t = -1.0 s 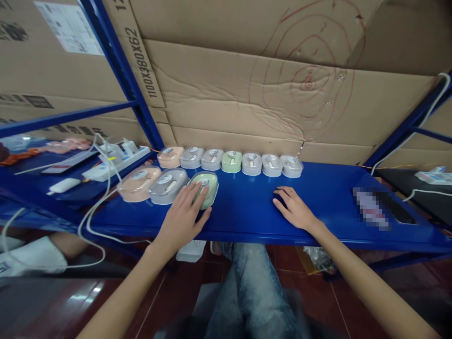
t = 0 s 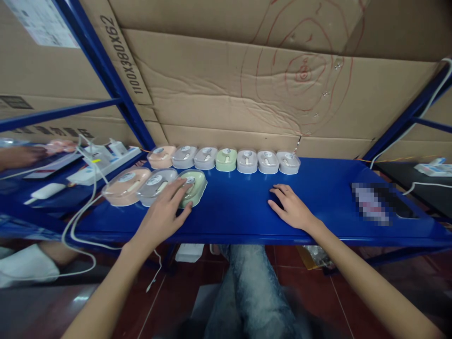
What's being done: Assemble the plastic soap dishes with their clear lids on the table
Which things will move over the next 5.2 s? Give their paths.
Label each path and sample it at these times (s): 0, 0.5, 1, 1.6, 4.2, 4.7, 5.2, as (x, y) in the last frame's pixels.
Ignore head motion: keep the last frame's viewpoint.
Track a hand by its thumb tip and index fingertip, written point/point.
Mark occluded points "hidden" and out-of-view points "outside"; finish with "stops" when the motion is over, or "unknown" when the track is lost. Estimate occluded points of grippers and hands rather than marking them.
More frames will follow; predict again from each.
peach soap dish with clear lid: (162, 156) (162, 156) (162, 156) (162, 156) hidden (207, 157) (212, 157)
gray soap dish with clear lid: (184, 156) (184, 156) (184, 156) (184, 156) hidden (234, 159) (233, 158)
gray soap dish with clear lid: (206, 158) (206, 158) (206, 158) (206, 158) hidden (252, 160) (252, 160)
green soap dish with clear lid: (226, 159) (226, 159) (226, 159) (226, 159) hidden (272, 160) (272, 160)
gray soap dish with clear lid: (247, 161) (247, 161) (247, 161) (247, 161) hidden (292, 161) (292, 161)
gray slotted soap dish body: (268, 164) (268, 164) (268, 164) (268, 164) hidden (312, 164) (312, 164)
clear lid with round sticker: (268, 158) (268, 158) (268, 158) (268, 158) hidden (312, 159) (312, 159)
gray slotted soap dish body: (288, 164) (288, 164) (284, 163) (290, 169) (340, 182) (333, 181) (293, 189)
clear lid with round sticker: (288, 158) (288, 158) (284, 157) (291, 163) (339, 173) (333, 175) (293, 184)
left hand: (191, 202)/(195, 185) (192, 201)/(194, 183) (256, 185)/(260, 168) (262, 180)/(261, 177) unknown
right hand: (269, 201)/(266, 192) (269, 201)/(267, 189) (276, 172)/(285, 155) (285, 170)/(296, 161) (328, 174)/(351, 168) (320, 181)/(344, 170) (295, 205)/(292, 178)

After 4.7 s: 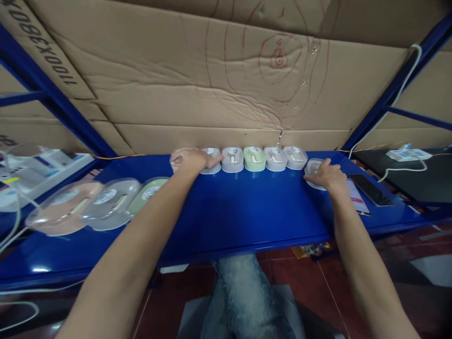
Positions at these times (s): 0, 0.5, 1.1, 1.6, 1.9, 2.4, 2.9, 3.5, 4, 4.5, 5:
gray slotted soap dish body: (316, 175) (277, 189) (242, 191) (241, 192) (240, 193) (235, 192) (237, 191) (238, 195) (236, 191) stops
clear lid with round sticker: (316, 169) (277, 183) (241, 186) (240, 185) (249, 171) (272, 181) (267, 180) (273, 181) stops
left hand: (225, 157)/(199, 160) (226, 151)/(200, 146) (246, 205)/(242, 171) (243, 210)/(240, 169) (242, 211)/(235, 164) (235, 210)/(237, 181) (239, 208)/(238, 177) (240, 212)/(238, 173) (234, 209)/(233, 171) (236, 209)/(231, 171) (236, 210)/(229, 170)
right hand: (303, 176)/(326, 163) (280, 205)/(275, 176) (245, 207)/(236, 177) (243, 205)/(238, 177) (257, 184)/(250, 169) (278, 192)/(269, 175) (258, 184)/(256, 167) (237, 210)/(231, 182) (237, 205)/(233, 186) (237, 204)/(233, 186) (239, 199)/(235, 183)

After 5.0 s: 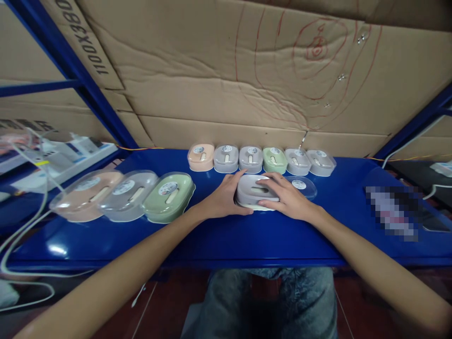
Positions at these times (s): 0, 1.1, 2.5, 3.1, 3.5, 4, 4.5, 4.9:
gray slotted soap dish body: (257, 190) (265, 174) (257, 190) (256, 193) stops
clear lid with round sticker: (301, 186) (301, 186) (301, 186) (301, 186) (301, 186) (293, 188) (291, 186) (294, 170)
cream soap dish base tray: (257, 206) (257, 196) (254, 207) hidden hidden hidden hidden hidden
left hand: (254, 214)/(248, 170) (252, 213)/(248, 165) (249, 213)/(248, 167) (249, 215)/(249, 169) (249, 215)/(253, 176) (250, 214)/(254, 179) (248, 213)/(251, 176) (250, 214)/(249, 172)
right hand: (258, 203)/(254, 184) (269, 187)/(266, 169) (257, 207)/(254, 185) (256, 210)/(254, 188) (254, 212)/(252, 189) (276, 183)/(273, 170) (287, 201)/(279, 178) (279, 181)/(279, 162)

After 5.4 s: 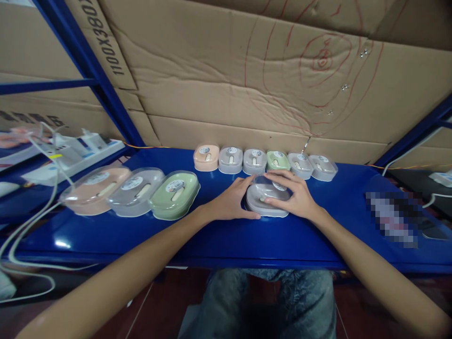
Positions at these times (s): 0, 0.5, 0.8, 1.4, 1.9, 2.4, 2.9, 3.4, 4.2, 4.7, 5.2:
gray slotted soap dish body: (267, 201) (266, 200) (266, 199) (268, 199) (268, 198) (265, 186) (158, 130) (162, 149) (167, 156) stops
clear lid with round sticker: (268, 193) (267, 194) (266, 193) (268, 193) (268, 192) (266, 179) (158, 124) (162, 144) (167, 150) stops
left hand: (262, 219)/(261, 175) (263, 220)/(260, 175) (264, 219)/(261, 176) (265, 215)/(264, 176) (263, 216)/(267, 178) (259, 206)/(265, 169) (167, 139)/(142, 124) (172, 154)/(142, 142) (184, 163)/(155, 150) (187, 166)/(164, 158) unknown
right hand: (264, 200)/(263, 175) (258, 208)/(256, 184) (258, 209)/(255, 185) (266, 193)/(258, 183) (274, 177)/(265, 180) (290, 165)/(277, 173) (292, 163)/(274, 174) (292, 162)/(272, 176) (289, 165)/(271, 179) stops

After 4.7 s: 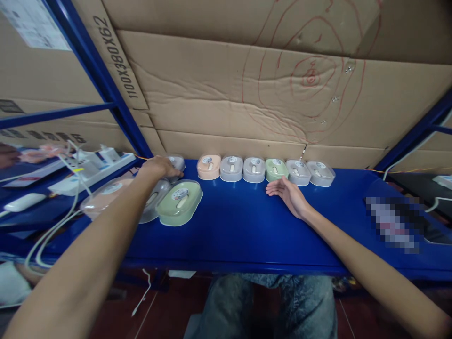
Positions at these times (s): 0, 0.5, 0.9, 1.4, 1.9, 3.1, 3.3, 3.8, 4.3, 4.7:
gray slotted soap dish body: (321, 175) (321, 175) (321, 175) (321, 175) (321, 175) (328, 180) (333, 187) (299, 202) (268, 205) (267, 206)
clear lid with round sticker: (321, 169) (321, 169) (321, 169) (321, 169) (321, 169) (328, 174) (332, 180) (299, 195) (268, 200) (267, 201)
right hand: (284, 172)/(270, 186) (283, 173)/(269, 187) (281, 174)/(269, 187) (280, 174)/(268, 188) (279, 176)/(268, 188) (317, 179)/(338, 172) (320, 186)/(338, 177) (302, 214)/(293, 186) (270, 226)/(257, 193) (271, 226)/(258, 193)

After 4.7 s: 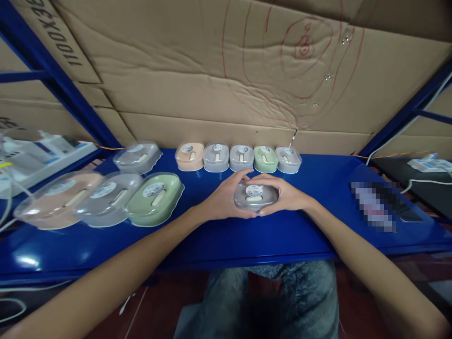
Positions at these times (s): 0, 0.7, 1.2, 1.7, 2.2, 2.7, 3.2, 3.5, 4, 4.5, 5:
gray slotted soap dish body: (255, 198) (253, 200) (253, 199) (253, 199) (251, 198) (253, 196) (279, 167) (280, 167) (256, 190) (251, 197) (254, 198)
clear lid with round sticker: (256, 193) (289, 183) stops
cream soap dish base tray: hidden hidden hidden hidden hidden (254, 209) (253, 199) (252, 199) (248, 206) hidden hidden
left hand: (256, 216)/(255, 171) (253, 218)/(255, 170) (253, 217)/(256, 174) (248, 220)/(251, 174) (247, 218)/(251, 173) (249, 217)/(243, 165) (250, 218)/(245, 164) (248, 219)/(247, 167) (246, 218)/(244, 165) (245, 217)/(250, 187) (246, 217)/(249, 185)
right hand: (259, 218)/(245, 185) (286, 194)/(281, 172) (293, 195)/(283, 174) (291, 192)/(281, 169) (247, 218)/(242, 184) (250, 208)/(246, 184) (292, 160)/(274, 151) (295, 160)/(272, 150) (254, 204)/(254, 177) (248, 216)/(245, 186) (279, 183)/(278, 171)

